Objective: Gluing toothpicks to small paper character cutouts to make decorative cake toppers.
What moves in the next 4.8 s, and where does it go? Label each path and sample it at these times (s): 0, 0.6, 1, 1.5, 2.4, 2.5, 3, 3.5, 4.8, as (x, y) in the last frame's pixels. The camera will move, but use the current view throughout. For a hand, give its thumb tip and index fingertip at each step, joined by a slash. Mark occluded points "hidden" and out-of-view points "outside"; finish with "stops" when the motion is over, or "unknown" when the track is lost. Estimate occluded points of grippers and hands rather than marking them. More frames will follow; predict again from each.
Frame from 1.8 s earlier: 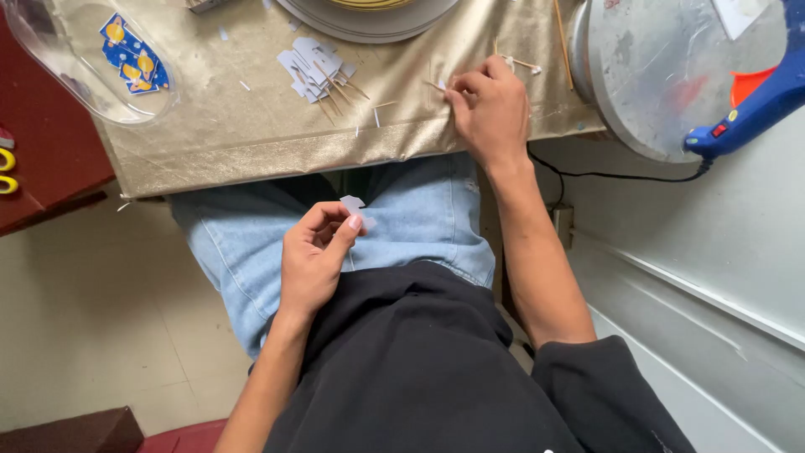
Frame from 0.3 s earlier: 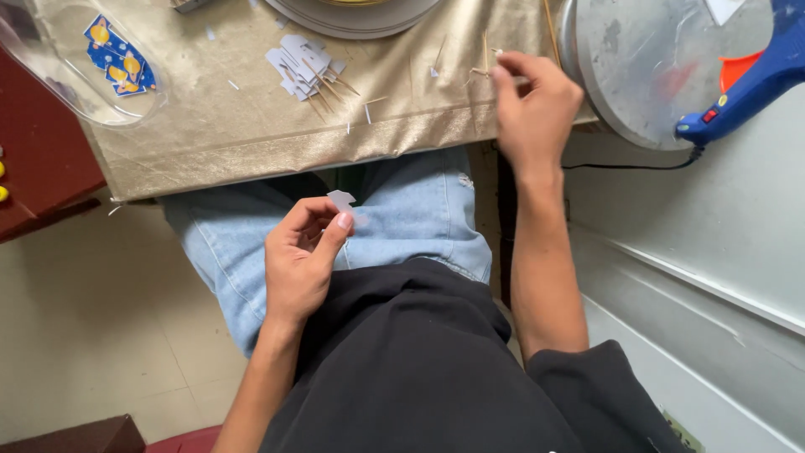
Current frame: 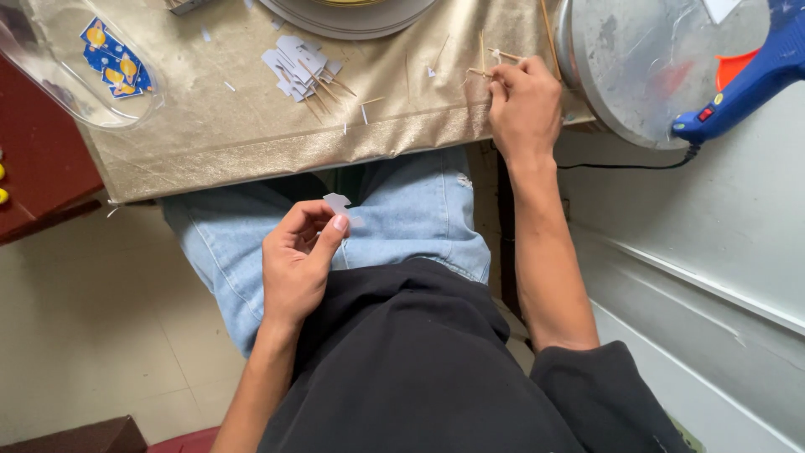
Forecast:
small white paper cutout: (338, 206) (345, 205) (348, 207) (339, 208) (330, 211) (331, 211) (327, 211) (275, 183) (235, 90)
wooden toothpick: (481, 73) (488, 101) (495, 130) (491, 82) (487, 26) stops
wooden toothpick: (482, 50) (482, 50) (482, 50) (483, 74) (483, 92) (481, 103) (505, 44) stops
left hand: (342, 220)/(342, 216) (348, 220)/(348, 215) (350, 221)/(351, 217) (342, 224)/(342, 219) (333, 223)/(334, 218) (334, 223)/(335, 218) (330, 223)/(329, 217) (276, 189)/(274, 184) (236, 97)/(227, 93)
right hand: (495, 81)/(497, 68) (470, 87)/(481, 88) (507, 126)/(509, 93) (453, 88)/(456, 61) (487, 102)/(486, 100) (483, 114)/(480, 102) (512, 65)/(517, 39) (468, 103)/(480, 81) outside

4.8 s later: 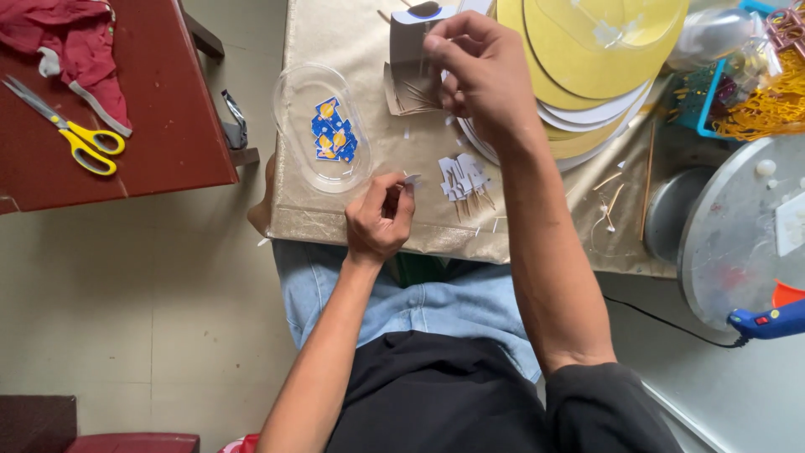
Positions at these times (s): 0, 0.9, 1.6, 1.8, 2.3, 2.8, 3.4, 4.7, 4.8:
small white paper cutout: (410, 179) (409, 181) (409, 187) (412, 186) (410, 184) (413, 185) (406, 186) (579, 347) (565, 343)
wooden toothpick: (423, 57) (565, 232) hidden hidden hidden hidden hidden hidden hidden
left hand: (408, 184)/(402, 179) (407, 190)/(400, 182) (408, 192)/(402, 188) (410, 190)/(403, 186) (407, 191)/(401, 186) (413, 192)/(405, 188) (406, 194)/(399, 186) (576, 351)/(580, 342) (559, 351)/(564, 340)
right hand: (430, 42)/(434, 49) (574, 240)/(586, 231) (453, 74)/(455, 61) (421, 81)/(425, 71) (406, 88)/(401, 86) (408, 95)/(414, 89) (428, 66)/(423, 51) (719, 448)/(717, 447) outside

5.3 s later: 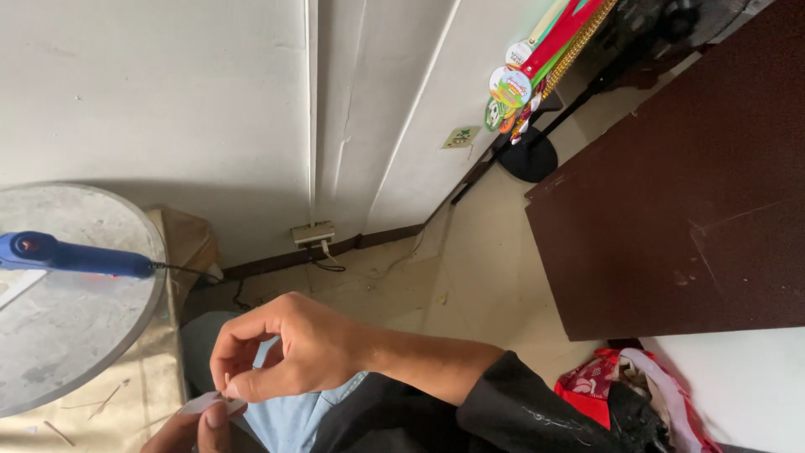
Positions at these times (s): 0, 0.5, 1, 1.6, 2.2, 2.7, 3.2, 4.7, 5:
small white paper cutout: (204, 404) (224, 391) (215, 384) (156, 438) (102, 396) (93, 362) (90, 367) (103, 360) (102, 361)
blue hot glue gun: (57, 254) (57, 254) (70, 191) (78, 156) (166, 162) (228, 247) (255, 232) (270, 214) (275, 210)
wooden toothpick: (228, 381) (236, 361) (201, 385) (167, 409) (115, 366) (100, 333) (95, 336) (107, 329) (106, 331)
left hand: (222, 399)/(230, 392) (243, 397)/(248, 403) (226, 393)/(231, 384) (173, 439)/(185, 428) (117, 400)/(130, 387) (109, 370)/(124, 355) (107, 373)/(118, 358) (119, 364)/(120, 360) (120, 366)/(117, 360)
right hand: (235, 391)/(237, 391) (242, 385)/(244, 376) (211, 372)/(210, 367) (114, 212)/(106, 175) (186, 203)/(170, 195) (256, 268)/(252, 266) (272, 254)/(258, 241) (286, 242)/(279, 224) (287, 236)/(283, 219)

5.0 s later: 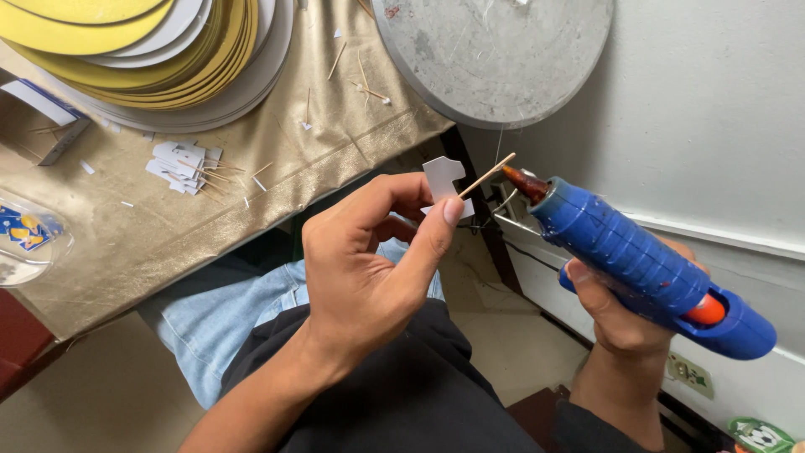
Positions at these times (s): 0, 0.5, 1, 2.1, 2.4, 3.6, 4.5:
small white paper cutout: (444, 180) (414, 174) (397, 182) (459, 202) stops
blue hot glue gun: (639, 264) (671, 247) (672, 247) (662, 271) (668, 273) (670, 270) (664, 289)
wooden toothpick: (487, 175) (450, 168) (434, 176) (496, 196) (497, 199) stops
left hand: (451, 207)/(446, 193) (426, 198)/(418, 189) (412, 206)/(403, 192) (466, 220)/(453, 215) (465, 222)/(455, 213) (470, 225)/(458, 220) (469, 226)/(458, 220)
right hand: (582, 265)/(604, 256) (697, 308)/(654, 224) (713, 310)/(656, 239) (662, 307)/(634, 287) (667, 312)/(638, 282) (662, 311)/(640, 287) (651, 327)/(634, 301)

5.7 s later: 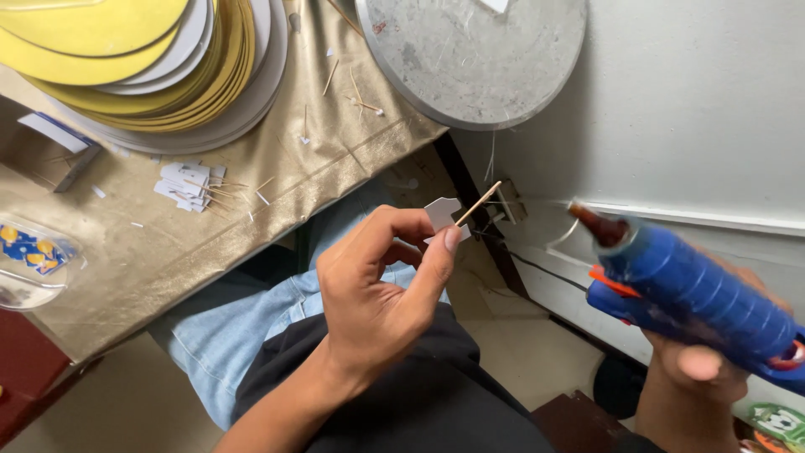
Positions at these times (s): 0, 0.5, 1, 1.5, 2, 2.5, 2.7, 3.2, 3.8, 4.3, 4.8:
small white paper cutout: (444, 215) (440, 215) (436, 214) (420, 214) (425, 218) (435, 213) (461, 192) (545, 200) (496, 216) (440, 234) (462, 236)
blue hot glue gun: (698, 296) (677, 291) (684, 246) (706, 243) (692, 243) (644, 280) (660, 311) (764, 426) outside (647, 385) (647, 379)
wooden toothpick: (478, 204) (479, 203) (477, 202) (463, 200) (466, 204) (471, 200) (495, 190) (566, 208) (532, 213) (492, 220) (509, 229)
left hand: (453, 232)/(436, 231) (452, 233)/(439, 229) (450, 232)/(438, 229) (437, 233)/(425, 229) (438, 235)/(427, 234) (445, 233)/(431, 232) (470, 216)/(458, 215) (554, 219)/(522, 229) (308, 219)/(280, 213) (453, 262)/(439, 254) (473, 259)/(457, 251)
right hand: (697, 361)/(673, 255) (698, 355)/(615, 281) (738, 299)/(617, 218) (786, 292)/(649, 240) (754, 295)/(628, 200) (632, 324)/(596, 273) (655, 357)/(626, 295) outside/(769, 365) outside (725, 391)/(751, 314) (593, 375)/(686, 307)

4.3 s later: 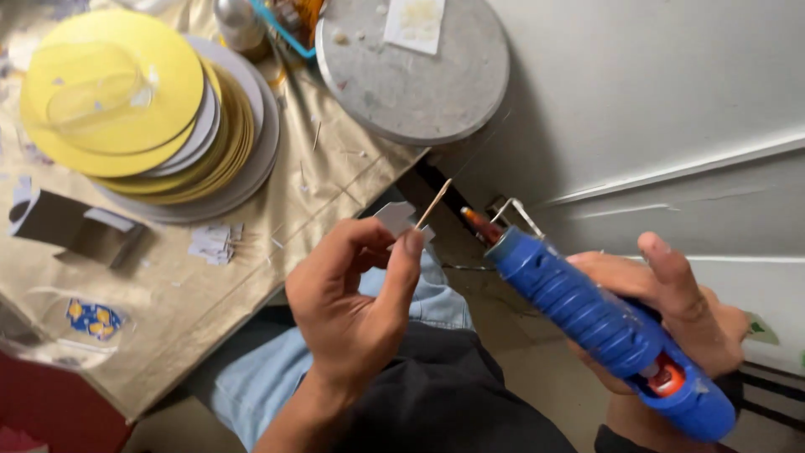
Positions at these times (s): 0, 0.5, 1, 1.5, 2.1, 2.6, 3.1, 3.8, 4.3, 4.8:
small white paper cutout: (398, 219) (417, 220) (429, 224) (440, 226) (430, 240) (446, 225) (445, 223) (450, 229) stops
blue hot glue gun: (597, 321) (583, 309) (591, 299) (592, 293) (657, 267) (625, 290) (611, 299) (617, 293) (619, 296) (624, 301)
wooden toothpick: (434, 203) (450, 208) (461, 211) (467, 212) (462, 229) (482, 216) (478, 214) (482, 218) stops
left hand: (411, 238)/(400, 234) (427, 235)/(416, 232) (437, 236)/(424, 233) (447, 238)/(431, 235) (444, 250)/(432, 243) (458, 244)/(451, 239) (457, 243)/(448, 239) (461, 247)/(451, 240) stops
right hand: (662, 313)/(664, 243) (541, 314)/(604, 245) (551, 304)/(593, 244) (555, 298)/(591, 233) (677, 314)/(612, 240) (584, 296)/(615, 223) (585, 292)/(612, 227) (580, 286)/(610, 235) (577, 302)/(607, 250) (579, 305)/(613, 254)

